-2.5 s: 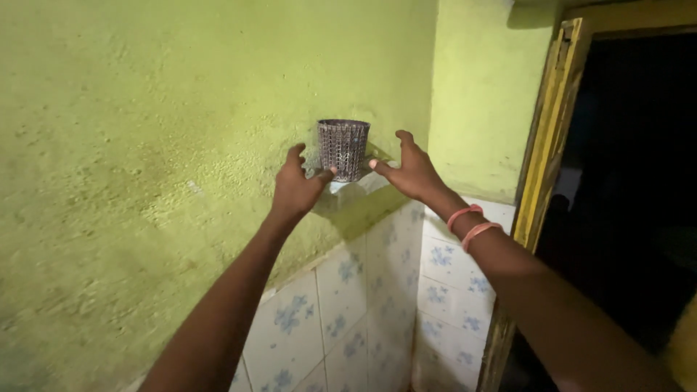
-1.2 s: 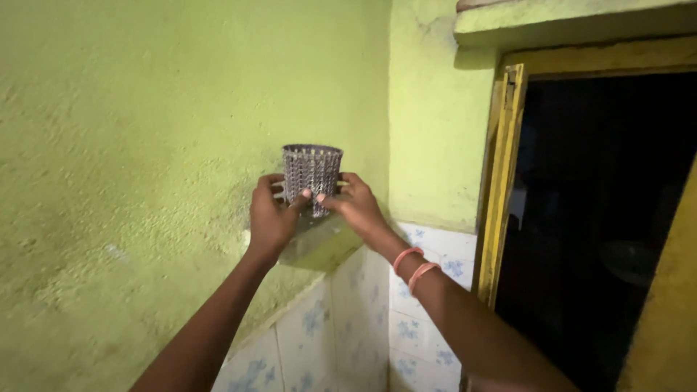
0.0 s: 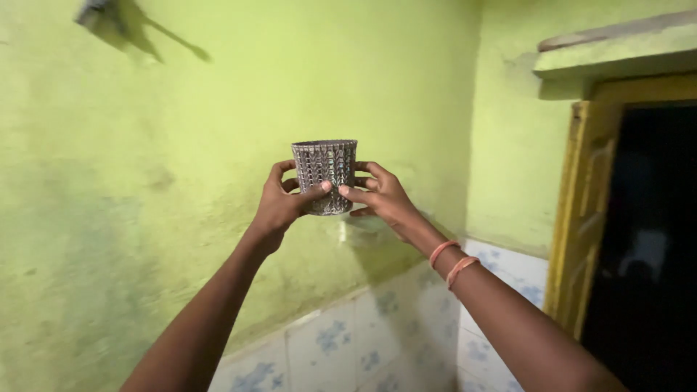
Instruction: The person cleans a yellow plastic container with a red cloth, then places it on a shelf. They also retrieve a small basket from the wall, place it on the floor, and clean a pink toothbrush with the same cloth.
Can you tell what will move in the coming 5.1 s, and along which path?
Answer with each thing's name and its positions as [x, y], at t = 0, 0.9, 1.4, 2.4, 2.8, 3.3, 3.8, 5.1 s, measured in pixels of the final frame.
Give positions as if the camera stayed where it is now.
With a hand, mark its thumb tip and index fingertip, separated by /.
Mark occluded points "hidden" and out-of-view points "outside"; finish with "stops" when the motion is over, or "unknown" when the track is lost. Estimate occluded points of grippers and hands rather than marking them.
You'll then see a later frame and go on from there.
small dark woven basket: [325, 176] [124, 188] outside hidden hidden hidden hidden hidden
left hand: [327, 186]/[301, 165] [123, 198]/[89, 179] outside unknown
right hand: [342, 189]/[349, 168] [148, 202]/[167, 176] outside unknown

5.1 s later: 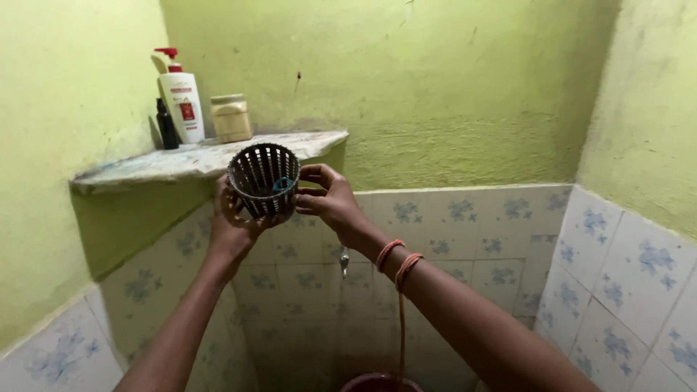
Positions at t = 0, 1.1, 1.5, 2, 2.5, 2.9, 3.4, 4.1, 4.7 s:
small dark woven basket: [264, 182] [237, 307] [246, 378] outside outside outside outside outside outside
blue-handled scissors: [282, 185] [246, 313] [252, 384] outside outside outside outside outside outside
left hand: [285, 215]/[246, 173] [249, 326]/[207, 304] [255, 391]/[218, 374] outside outside outside outside outside outside
right hand: [292, 199]/[299, 174] [258, 317]/[256, 294] [264, 379]/[262, 357] outside outside outside outside outside outside

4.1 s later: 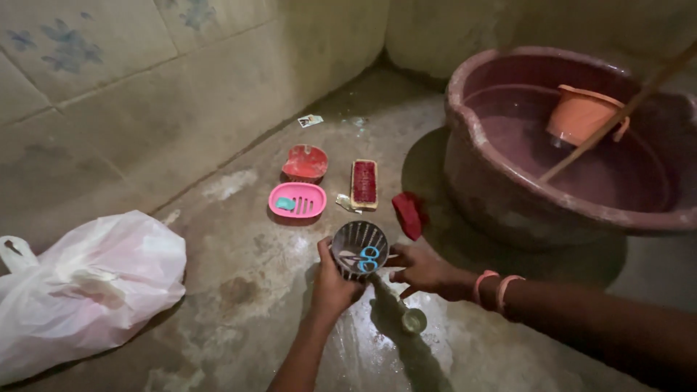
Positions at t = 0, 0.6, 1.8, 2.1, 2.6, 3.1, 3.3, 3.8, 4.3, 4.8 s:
small dark woven basket: [359, 249] [367, 261] [357, 274] stops
blue-handled scissors: [364, 259] [373, 268] [368, 275] stops
white plastic bag: [93, 292] [93, 292] [93, 292] [93, 292] [93, 292] [133, 281] [136, 282] [186, 257] [288, 263] [295, 271]
left hand: [371, 276]/[336, 236] [371, 297]/[341, 249] [336, 267]/[350, 216] [330, 277]/[335, 234] [131, 249]/[129, 214] [120, 289]/[100, 269] [127, 280]/[118, 265] [186, 214]/[177, 196] [260, 256]/[273, 231] [262, 267]/[258, 249]
right hand: [393, 277]/[382, 255] [408, 277]/[400, 249] [446, 239]/[434, 210] [401, 246]/[390, 211] [367, 238]/[349, 207] [347, 229]/[335, 199] [353, 230]/[342, 203] [371, 216]/[363, 186] [336, 246]/[324, 215] [287, 260]/[273, 231]

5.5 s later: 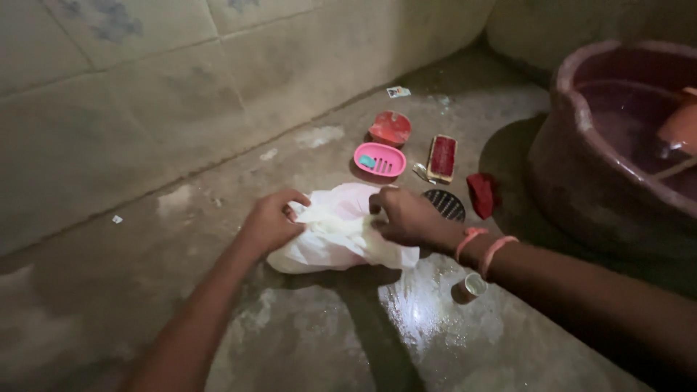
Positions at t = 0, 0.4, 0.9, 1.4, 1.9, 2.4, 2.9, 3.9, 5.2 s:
white plastic bag: [340, 231] [335, 233] [335, 235] [333, 233] [329, 230] [340, 230] [339, 235] [283, 224] [290, 224]
pink plastic holder: hidden hidden hidden hidden [323, 236] [323, 236] [323, 236] [295, 219] [284, 208]
left hand: [308, 224]/[309, 204] [322, 231]/[317, 216] [324, 237]/[324, 218] [309, 229]/[314, 203] [279, 200]/[263, 188] [327, 251]/[327, 250] [310, 257]/[310, 232] [274, 243]/[280, 232] [257, 209]/[260, 195]
right hand: [375, 226]/[374, 210] [367, 238]/[364, 228] [361, 254]/[352, 231] [373, 253]/[358, 227] [395, 255]/[389, 238] [367, 260]/[375, 257] [374, 262]/[377, 225] [339, 252]/[337, 248] [324, 245]/[310, 222]

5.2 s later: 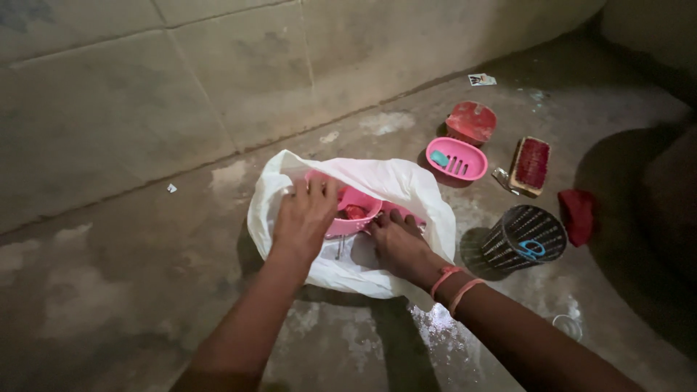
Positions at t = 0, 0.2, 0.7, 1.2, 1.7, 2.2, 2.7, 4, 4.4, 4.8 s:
blue-handled scissors: [530, 249] [530, 249] [530, 249] [530, 249] [530, 249] [530, 249] hidden [573, 243] [548, 280] [553, 294]
pink plastic holder: [351, 209] [351, 213] [352, 215] [395, 230] stops
pink toothbrush: hidden hidden [356, 245] [476, 168] [573, 171] [553, 199] [554, 208] [570, 210] [570, 215] [565, 205]
left hand: [318, 204]/[325, 190] [319, 221]/[330, 197] [311, 195]/[311, 190] [451, 170]/[458, 153] [596, 169]/[582, 159] [577, 196]/[569, 183] [561, 204]/[556, 197] [582, 202]/[571, 198] [579, 211]/[572, 202] [574, 200]/[569, 193]
right hand: [380, 250]/[368, 223] [374, 251]/[369, 230] [399, 248]/[396, 244] [497, 196]/[489, 193] [571, 193]/[558, 181] [560, 224]/[545, 209] [522, 247]/[520, 232] [617, 244]/[612, 241] [579, 272]/[575, 258] [546, 242]/[554, 234]

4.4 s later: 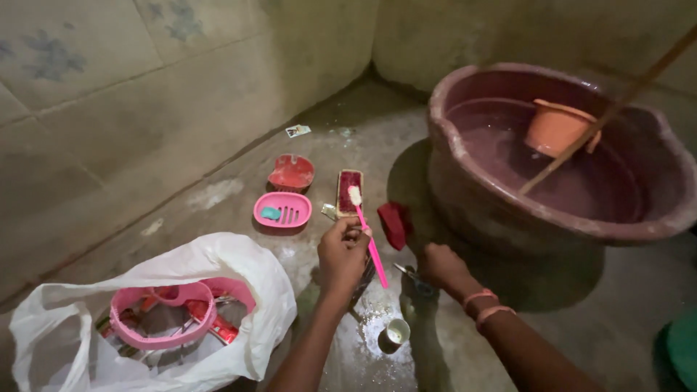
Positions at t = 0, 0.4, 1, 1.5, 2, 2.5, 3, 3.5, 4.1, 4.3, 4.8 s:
blue-handled scissors: [416, 280] [426, 290] stops
pink toothbrush: [368, 236] [363, 228] [361, 221] [386, 147] [383, 173] [390, 204] [391, 184] [399, 200] [404, 204] [384, 193] [402, 211]
red cloth: [393, 224] [391, 221] [417, 170] [424, 168] [397, 212] [392, 239] [407, 213] [404, 232] [425, 231] [454, 226] [422, 237]
left hand: [367, 233]/[363, 225] [363, 224]/[359, 219] [356, 211]/[334, 197] [375, 126]/[358, 126] [366, 153]/[360, 164] [371, 193]/[367, 193] [383, 178]/[379, 179] [386, 193]/[378, 190] [385, 189]/[376, 189] [348, 180]/[339, 182] [370, 192]/[360, 196]
right hand: [419, 270]/[415, 258] [391, 252]/[397, 242] [436, 148]/[431, 142] [423, 152]/[408, 140] [383, 201]/[397, 189] [380, 218]/[375, 194] [388, 201]/[387, 159] [389, 216]/[389, 176] [402, 219]/[395, 181] [428, 212]/[419, 172] [408, 220]/[400, 214]

